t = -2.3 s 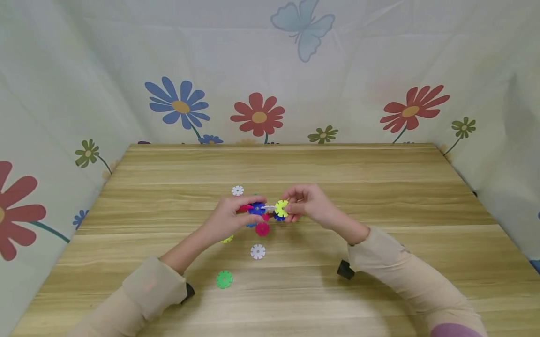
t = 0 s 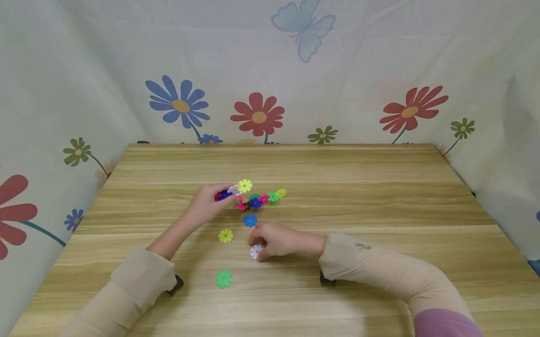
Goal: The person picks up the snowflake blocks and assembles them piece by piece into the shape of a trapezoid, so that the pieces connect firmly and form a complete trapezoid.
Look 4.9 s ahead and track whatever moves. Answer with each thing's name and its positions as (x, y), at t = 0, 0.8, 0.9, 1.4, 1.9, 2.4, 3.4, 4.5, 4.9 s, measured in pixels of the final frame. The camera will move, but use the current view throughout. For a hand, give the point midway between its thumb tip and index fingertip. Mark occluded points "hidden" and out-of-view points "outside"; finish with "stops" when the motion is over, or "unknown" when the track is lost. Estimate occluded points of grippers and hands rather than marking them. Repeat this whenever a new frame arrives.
multicolored snowflake block assembly: (246, 199) (247, 201) (248, 202) (251, 204) (255, 208) (258, 211) (261, 224) (262, 221) (249, 207)
yellow snowflake block: (245, 186) (247, 188) (248, 189) (252, 193) (258, 198) (262, 201) (263, 211) (260, 207) (242, 192)
white snowflake block: (257, 252) (266, 246) (267, 246) (272, 228) (278, 198) (277, 197) (275, 207) (270, 201) (251, 184)
left hand: (233, 191) (236, 194) (236, 194) (240, 198) (246, 203) (250, 205) (255, 215) (258, 208) (241, 193)
right hand: (249, 250) (259, 246) (261, 246) (268, 225) (275, 195) (274, 195) (272, 209) (267, 201) (266, 203)

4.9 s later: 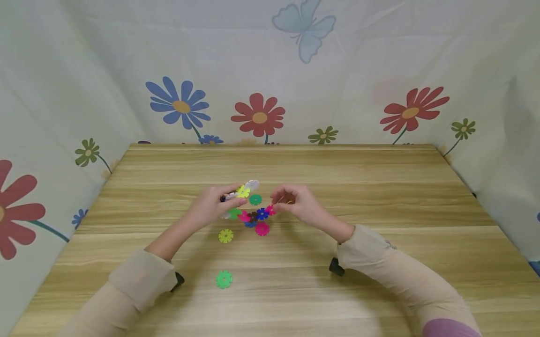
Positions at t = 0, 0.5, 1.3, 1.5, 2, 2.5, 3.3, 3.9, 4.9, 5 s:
multicolored snowflake block assembly: (250, 208) (241, 200) (242, 203) (243, 203) (246, 207) (252, 212) (256, 216) (259, 218) (235, 192) (230, 187)
yellow snowflake block: (243, 192) (233, 185) (233, 189) (235, 189) (240, 194) (249, 202) (256, 209) (258, 210) (227, 181) (220, 177)
white snowflake block: (251, 184) (241, 177) (241, 180) (243, 182) (249, 187) (259, 196) (267, 204) (269, 206) (234, 174) (227, 168)
pink snowflake block: (262, 228) (262, 228) (268, 227) (271, 229) (282, 216) (284, 197) (280, 199) (279, 202) (243, 168) (236, 163)
left hand: (242, 193) (231, 186) (231, 189) (232, 190) (238, 195) (247, 202) (254, 210) (255, 211) (224, 184) (219, 179)
right hand: (267, 203) (257, 224) (262, 227) (265, 227) (277, 215) (277, 195) (273, 196) (274, 199) (259, 200) (253, 203)

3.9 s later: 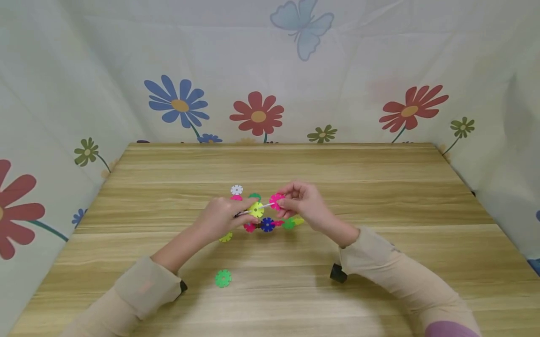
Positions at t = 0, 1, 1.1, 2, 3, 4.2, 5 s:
multicolored snowflake block assembly: (257, 217) (234, 191) (228, 186) (223, 184) (229, 189) (241, 201) (251, 213)
yellow snowflake block: (256, 210) (225, 181) (218, 176) (213, 175) (219, 179) (233, 191) (245, 203)
white snowflake block: (267, 205) (233, 173) (226, 168) (219, 167) (227, 172) (242, 185) (255, 199)
pink snowflake block: (277, 201) (241, 167) (234, 162) (227, 160) (234, 166) (252, 180) (266, 195)
pink snowflake block: (237, 198) (237, 198) (237, 198) (236, 201) (267, 235) (279, 229) (283, 189)
dark green snowflake block: (255, 197) (255, 197) (255, 197) hidden (276, 224) (291, 233) (291, 233)
light blue snowflake block: (249, 220) (249, 220) (249, 220) (249, 220) (274, 244) (275, 250) (275, 250)
white snowflake block: (236, 190) (236, 190) (236, 190) (237, 192) (263, 223) (268, 226) (268, 226)
left hand: (253, 210) (223, 183) (217, 179) (211, 176) (217, 181) (232, 192) (244, 205)
right hand: (273, 198) (257, 199) (251, 202) (228, 215) (262, 231) (273, 227) (280, 187)

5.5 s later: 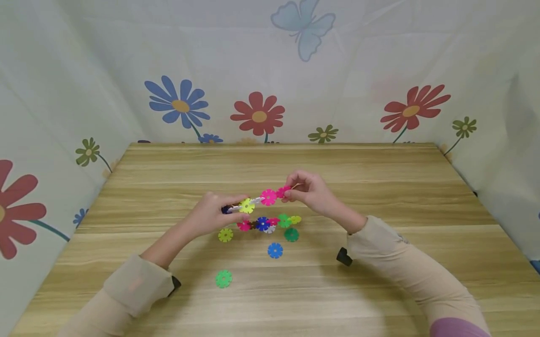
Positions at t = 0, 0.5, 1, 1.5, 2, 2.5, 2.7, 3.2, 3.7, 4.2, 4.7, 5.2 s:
multicolored snowflake block assembly: (253, 216) (254, 223) (252, 228) (255, 219) (255, 208) (255, 205) (255, 206) (250, 203) (248, 202) (248, 203) (249, 203) (252, 207)
white snowflake block: (257, 200) (258, 206) (257, 211) (258, 204) (257, 198) hidden hidden hidden hidden hidden hidden hidden
pink snowflake block: (268, 198) (269, 203) (269, 210) (269, 201) (267, 195) (261, 194) (259, 195) (250, 191) (246, 188) (246, 189) (250, 192) (253, 199)
pink snowflake block: (284, 192) (282, 198) (281, 206) (280, 195) (278, 190) (270, 190) (268, 191) (259, 185) (255, 182) (256, 183) (259, 188) (263, 194)
dark green snowflake block: (291, 235) (291, 235) (291, 235) (291, 235) (291, 235) (291, 235) (291, 235) (291, 235) (291, 235) (293, 232) (285, 203) (280, 190)
left hand: (246, 207) (246, 213) (246, 217) (248, 211) (246, 201) (259, 196) (261, 194) (251, 190) (248, 188) (247, 189) (250, 192) (254, 199)
right hand: (280, 190) (278, 197) (278, 207) (275, 195) (273, 191) (266, 190) (265, 189) (276, 204) (285, 232) (287, 231) (281, 203) (275, 187)

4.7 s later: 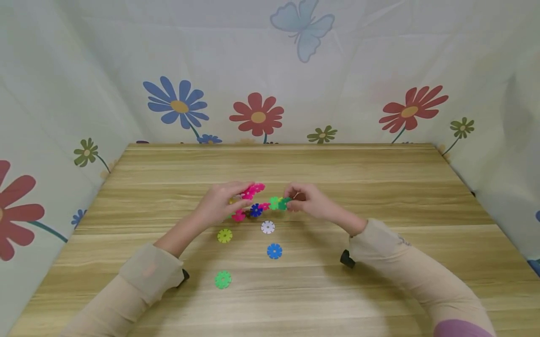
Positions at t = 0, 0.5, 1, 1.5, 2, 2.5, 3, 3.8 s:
pink snowflake block: (249, 193) (252, 200) (255, 204) (258, 205) (257, 206) (258, 207) (257, 208) (240, 196)
pink snowflake block: (258, 188) (262, 195) (266, 199) (267, 200) (267, 202) (266, 203) (265, 203) (247, 191)
dark green snowflake block: (284, 203) (279, 190) (279, 194) (278, 194) (277, 196) (276, 198) (274, 200) (255, 186)
left hand: (249, 193) (254, 199) (256, 203) (259, 203) (258, 204) (258, 204) (259, 206) (244, 194)
right hand: (281, 203) (274, 188) (275, 191) (273, 192) (272, 194) (271, 197) (270, 199) (266, 232)

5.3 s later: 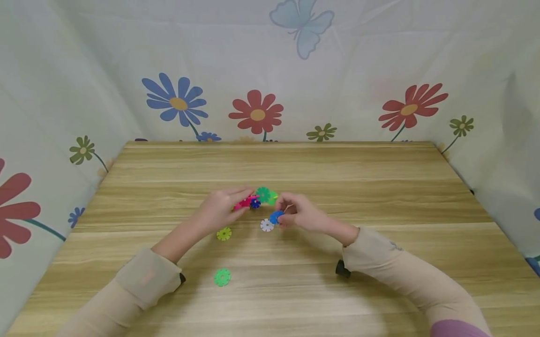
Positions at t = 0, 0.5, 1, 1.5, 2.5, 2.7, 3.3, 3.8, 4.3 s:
multicolored snowflake block assembly: (251, 201) (252, 204) (253, 204) (254, 205) (253, 207) (253, 207) (250, 214) (245, 214) (238, 194)
pink snowflake block: (253, 198) (256, 201) (259, 201) (257, 201) (256, 201) (255, 202) (253, 202) (252, 200) (235, 176)
dark green snowflake block: (263, 194) (267, 200) (268, 201) (267, 199) (266, 199) (266, 199) (264, 199) (264, 197) (245, 170)
light blue snowflake block: (277, 217) (283, 197) (282, 198) (279, 197) (276, 196) (275, 197) (275, 196) (274, 195) (253, 164)
left hand: (248, 199) (250, 201) (252, 201) (251, 200) (252, 203) (257, 202) (262, 201) (264, 200) (246, 173)
right hand: (272, 215) (279, 195) (277, 197) (274, 198) (272, 198) (272, 198) (270, 197) stops

